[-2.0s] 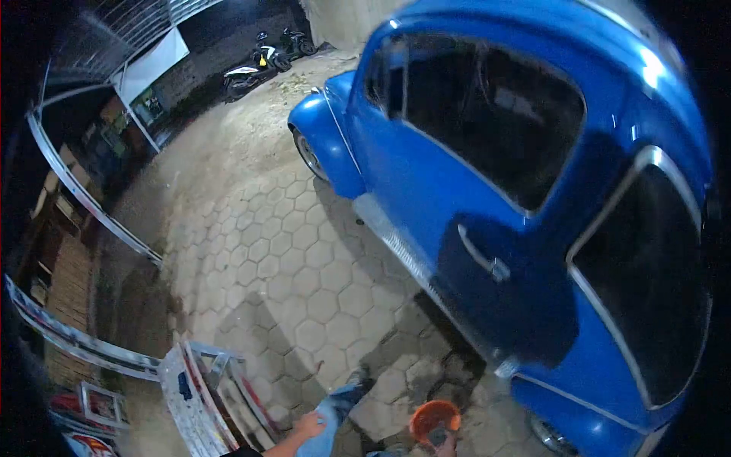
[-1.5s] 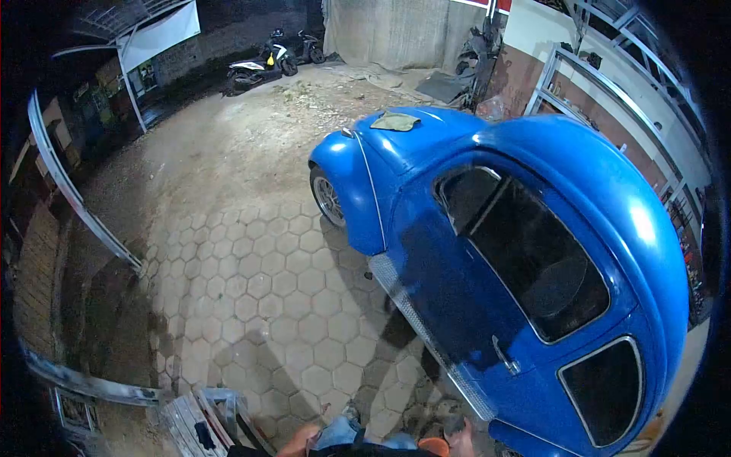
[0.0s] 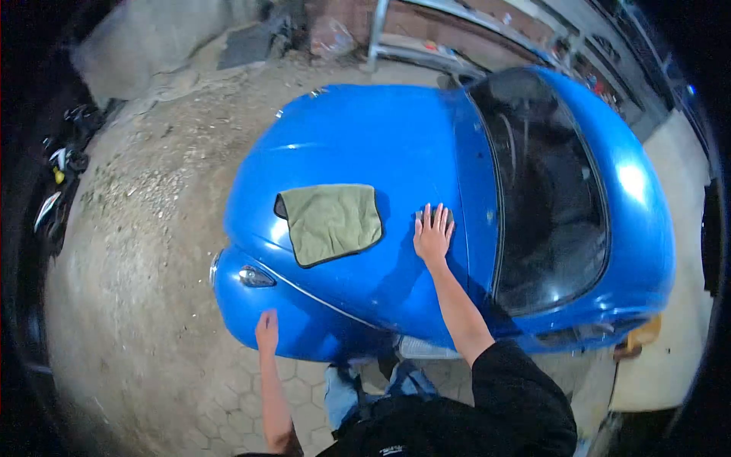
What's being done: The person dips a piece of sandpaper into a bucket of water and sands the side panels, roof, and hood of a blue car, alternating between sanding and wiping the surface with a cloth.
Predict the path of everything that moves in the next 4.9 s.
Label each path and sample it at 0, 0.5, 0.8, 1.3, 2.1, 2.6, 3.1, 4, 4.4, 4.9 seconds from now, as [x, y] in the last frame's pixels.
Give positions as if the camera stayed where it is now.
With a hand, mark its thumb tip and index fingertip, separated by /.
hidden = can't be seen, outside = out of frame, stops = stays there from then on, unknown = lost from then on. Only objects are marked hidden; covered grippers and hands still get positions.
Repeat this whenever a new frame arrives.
gray sandpaper piece: [434, 218] [453, 229] [442, 152] [432, 292] [426, 253] [436, 158] [439, 176] [440, 269] [440, 241] [421, 273]
olive green cloth: [330, 222] [330, 222] [327, 214] [328, 215] [317, 218] stops
left hand: [276, 315]/[278, 312] [389, 224]/[390, 206] [387, 222]/[389, 205] [388, 223]/[389, 206] [355, 230]/[355, 211] stops
right hand: [418, 225]/[428, 208] [440, 234]/[447, 217] [434, 156]/[438, 143] [417, 290]/[424, 273] [411, 254]/[421, 238] [421, 168]/[423, 155] [427, 183]/[428, 170] [427, 268]/[436, 252] [428, 245]/[435, 229] [412, 278]/[422, 261]

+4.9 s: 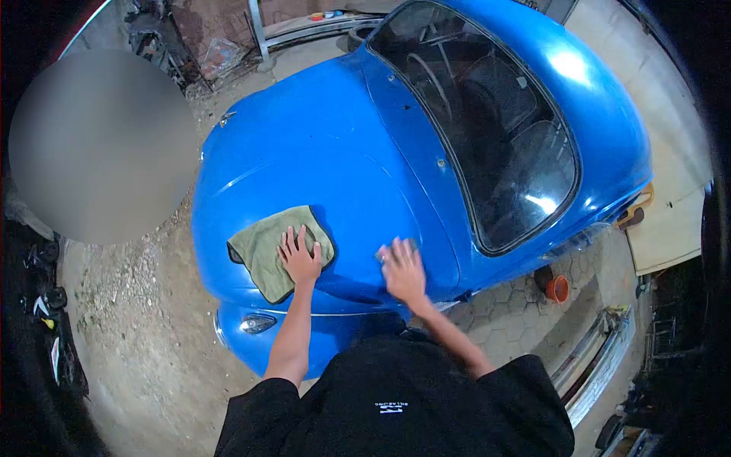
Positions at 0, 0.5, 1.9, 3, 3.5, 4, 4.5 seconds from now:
gray sandpaper piece: [397, 252] [392, 221] [273, 345] [195, 289] [203, 206] [242, 179] [230, 214]
olive green cloth: [280, 250] [280, 253] [195, 413] [132, 269] [155, 214] [203, 200] [194, 234]
left hand: [316, 244]/[303, 227] [317, 252]/[305, 233] [186, 420]/[189, 416] [127, 258]/[133, 255] [153, 197]/[159, 194] [211, 177]/[218, 175] [195, 216]/[200, 213]
right hand: [392, 261]/[393, 241] [386, 232]/[384, 214] [261, 335]/[270, 336] [193, 286]/[203, 286] [197, 207]/[211, 202] [236, 183]/[246, 171] [223, 228]/[225, 211]

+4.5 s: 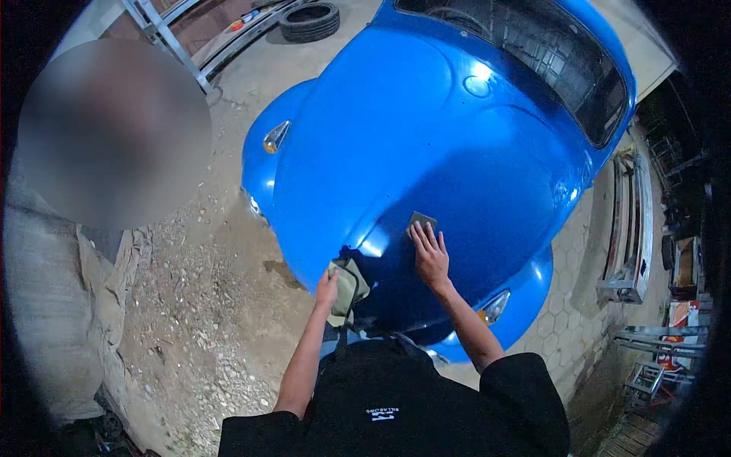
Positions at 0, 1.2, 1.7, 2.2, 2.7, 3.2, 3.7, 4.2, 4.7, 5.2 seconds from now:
gray sandpaper piece: [423, 225] [523, 378] [559, 330] [588, 207] [541, 157] [523, 129] [511, 119] [553, 150] [543, 125] [531, 105]
olive green cloth: [347, 288] [430, 433] [526, 371] [547, 252] [533, 225] [537, 218] [536, 208] stops
left hand: [337, 267]/[330, 261] [421, 431]/[416, 427] [519, 374]/[505, 370] [550, 241]/[532, 238] [540, 206]/[526, 204] [537, 184]/[526, 178] [533, 174]/[522, 169] stops
right hand: [419, 247]/[413, 226] [526, 376]/[525, 373] [560, 331]/[560, 323] [590, 201]/[584, 194] [544, 170]/[535, 160] [526, 146]/[517, 131] [510, 136]/[500, 122] [553, 165]/[542, 154] [543, 139]/[535, 125] [531, 119]/[523, 104]

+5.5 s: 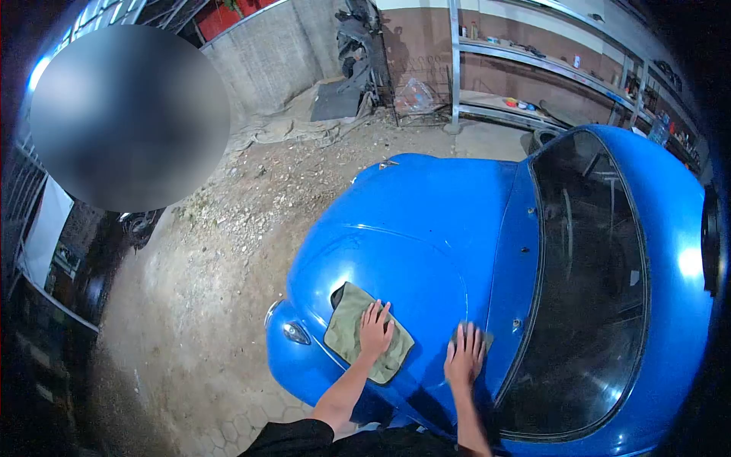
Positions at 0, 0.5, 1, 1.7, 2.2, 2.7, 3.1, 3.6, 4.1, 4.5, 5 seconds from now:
gray sandpaper piece: [472, 340] [478, 293] [457, 376] [493, 304] [486, 266] [469, 243] [450, 236] [474, 337] [433, 381] [420, 388] [420, 259]
olive green cloth: [367, 332] [367, 332] [368, 331] [370, 329] [396, 272] [395, 274] [373, 310] [372, 315] [357, 336] [356, 333] [351, 328]
right hand: [452, 344]/[463, 325] [458, 296]/[467, 279] [437, 378]/[450, 359] [466, 300]/[475, 284] [460, 264]/[465, 250] [444, 246]/[444, 231] [429, 247]/[428, 233] [445, 344]/[450, 325] [404, 395]/[405, 375] [412, 376]/[433, 359] [412, 256]/[426, 240]

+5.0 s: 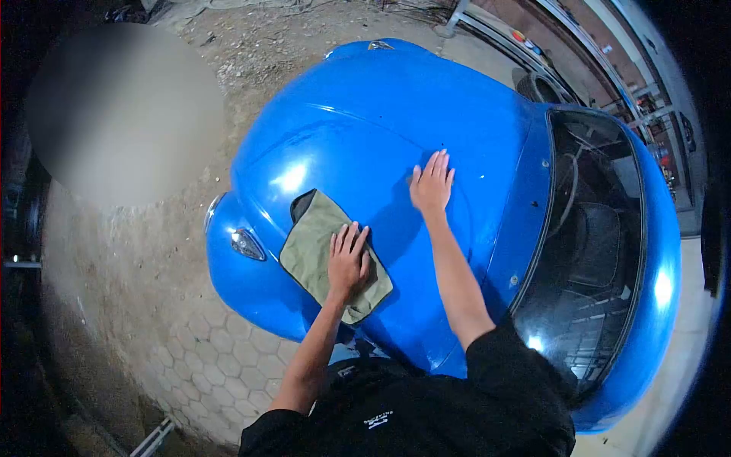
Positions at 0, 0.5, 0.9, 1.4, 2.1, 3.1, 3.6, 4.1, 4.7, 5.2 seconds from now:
gray sandpaper piece: [425, 177] [427, 192] [441, 273] [489, 206] [475, 257] [433, 331] [351, 293] hidden hidden [385, 263]
olive green cloth: [332, 256] [335, 254] [336, 257] [336, 259] [336, 258] [333, 257] [298, 265] [267, 317] [301, 184] [353, 173]
left hand: [366, 251]/[366, 227] [364, 251]/[365, 227] [364, 251]/[365, 228] [366, 252]/[368, 228] [364, 251]/[366, 228] [370, 258]/[369, 233] [287, 260]/[283, 249] [241, 308]/[242, 302] [316, 207]/[306, 183] [347, 234]/[342, 211]
right hand: [417, 171]/[438, 156] [418, 183]/[434, 165] [430, 269]/[442, 248] [479, 204]/[493, 193] [463, 255]/[469, 237] [419, 343]/[428, 325] [347, 313]/[348, 294] [314, 306]/[309, 284] [404, 292]/[420, 272] [385, 274]/[388, 255]

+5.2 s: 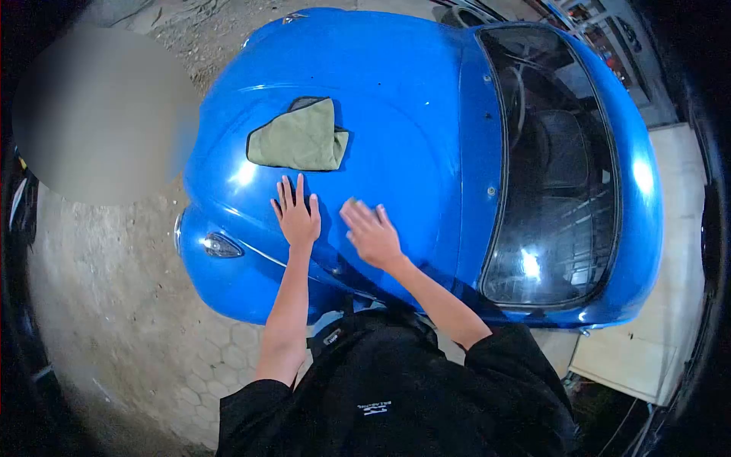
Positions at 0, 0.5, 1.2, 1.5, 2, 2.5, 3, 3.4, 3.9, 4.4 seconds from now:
gray sandpaper piece: [358, 211] [343, 207] hidden hidden hidden hidden [452, 139] [436, 145] [438, 129] [437, 181]
left hand: [311, 196]/[299, 176] [303, 195]/[295, 176] [255, 235]/[254, 225] [265, 325]/[264, 321] [256, 330]/[254, 326] [335, 208]/[338, 197] [388, 167]/[391, 148] [386, 167]/[388, 150] [385, 167]/[387, 150] [391, 174]/[393, 154]
right hand: [361, 221]/[358, 202] [341, 212]/[332, 191] [335, 200]/[332, 178] [307, 241]/[296, 223] [420, 221]/[425, 201] [439, 234]/[452, 218] [436, 134]/[451, 122] [426, 176]/[442, 160] [440, 145]/[447, 131] [435, 201]/[453, 173]

